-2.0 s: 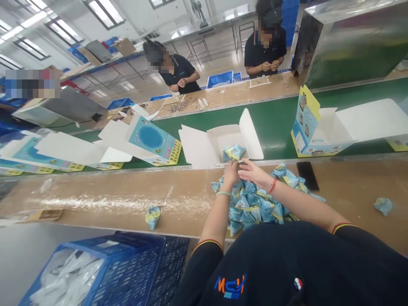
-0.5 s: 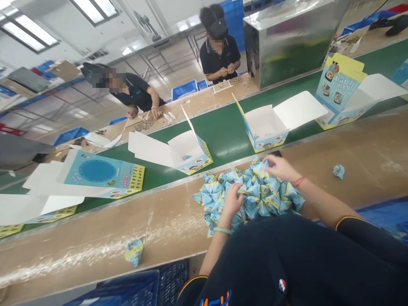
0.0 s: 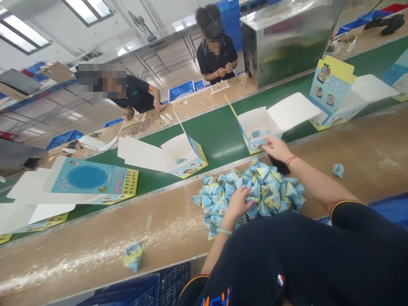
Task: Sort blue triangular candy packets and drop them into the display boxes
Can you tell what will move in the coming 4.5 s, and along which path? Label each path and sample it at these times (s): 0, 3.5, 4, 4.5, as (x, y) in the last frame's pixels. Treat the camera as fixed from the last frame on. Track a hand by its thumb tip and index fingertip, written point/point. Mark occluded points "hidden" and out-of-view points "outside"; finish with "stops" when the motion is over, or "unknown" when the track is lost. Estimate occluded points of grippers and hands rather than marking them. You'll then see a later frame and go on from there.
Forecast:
left hand: (251, 201)/(252, 189) (266, 226)/(272, 226) (287, 231)/(282, 212) (280, 235)/(285, 231)
right hand: (263, 148)/(263, 139) outside unknown

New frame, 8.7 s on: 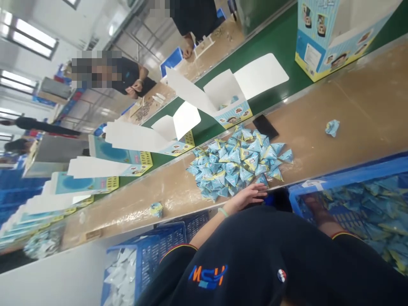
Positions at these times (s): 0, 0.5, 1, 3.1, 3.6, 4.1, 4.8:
handful of blue candy packets: hidden hidden (236, 170) (227, 180) (227, 189) (224, 187) (217, 187)
blue triangular candy packet: hidden hidden hidden (243, 117) (243, 142) hidden hidden
left hand: (258, 192)/(264, 185) (258, 180)/(278, 168) (225, 180)/(247, 167) (222, 180)/(235, 168) (220, 189)/(232, 169) (220, 188)/(229, 166) (213, 187)/(225, 171)

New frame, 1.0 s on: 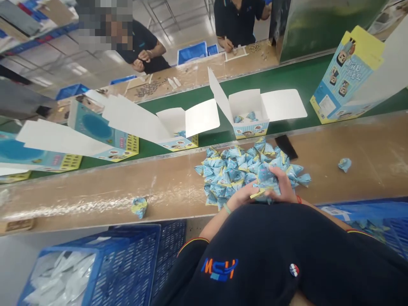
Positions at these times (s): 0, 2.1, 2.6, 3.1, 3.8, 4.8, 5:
handful of blue candy packets: (266, 183) (249, 191) (249, 200) (251, 197) (244, 197) (246, 178) (245, 180)
blue triangular candy packet: hidden (287, 136) (277, 158) hidden hidden hidden hidden
blue triangular candy packet: hidden hidden hidden hidden hidden (253, 174) (287, 143)
left hand: (259, 191)/(273, 182) (245, 190)/(255, 180) (245, 200)/(252, 180) (249, 198)/(256, 177) (243, 196)/(251, 181) (238, 166)/(251, 175) (235, 169)/(245, 175)
right hand: (264, 187)/(264, 167) (284, 139)/(283, 135) (276, 162)/(271, 158) (267, 163)/(264, 170) (262, 171)/(258, 158) (253, 176)/(250, 165) (291, 154)/(293, 138)

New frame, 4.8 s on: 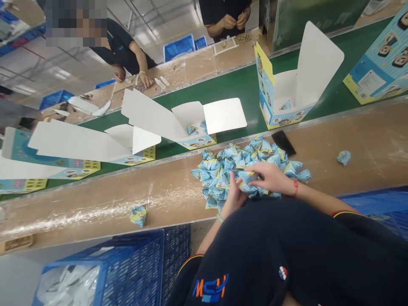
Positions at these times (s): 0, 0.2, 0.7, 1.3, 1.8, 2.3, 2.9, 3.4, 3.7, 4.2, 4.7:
open blue and yellow display box: (285, 100) (285, 100) (285, 100) (285, 100) (285, 100) (257, 104) (249, 113) (246, 111) (237, 117) stops
blue triangular candy packet: (250, 177) (281, 149) (269, 158) hidden hidden hidden hidden hidden hidden hidden hidden
blue triangular candy packet: hidden hidden hidden (296, 143) (263, 149) (259, 151) (253, 134) hidden hidden hidden hidden
blue triangular candy packet: hidden hidden hidden hidden hidden hidden hidden hidden (256, 143) (262, 133) hidden
left hand: (234, 169)/(248, 177) (231, 172)/(243, 178) (237, 177)/(243, 172) (237, 178)/(235, 165) (236, 165)/(237, 159) (251, 138)/(254, 128) (246, 148)/(249, 139) (240, 141)/(241, 130) (244, 143)/(245, 137) (246, 154)/(248, 149) (244, 155)/(246, 149)
right hand: (250, 180)/(246, 169) (286, 161)/(288, 142) (271, 158)/(271, 147) (281, 159)/(280, 139) (259, 157)/(259, 145) (259, 161)/(259, 153) (257, 135)/(257, 126) (263, 148)/(263, 139) (260, 147)/(261, 138) (267, 131)/(267, 132) unknown

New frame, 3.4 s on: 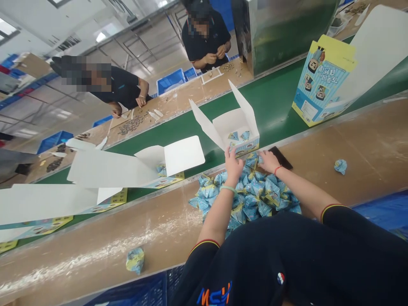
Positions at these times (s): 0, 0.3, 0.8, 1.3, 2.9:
open blue and yellow display box: (237, 134) (230, 141) stops
blue triangular candy packet: hidden (254, 158) (258, 149) hidden hidden
left hand: (237, 160)/(237, 149) (241, 162)/(242, 155) (245, 171)/(247, 165) (243, 172)/(245, 165) (341, 241)/(348, 246)
right hand: (261, 163)/(259, 154) (258, 162)/(257, 153) (262, 147)/(262, 147) unknown

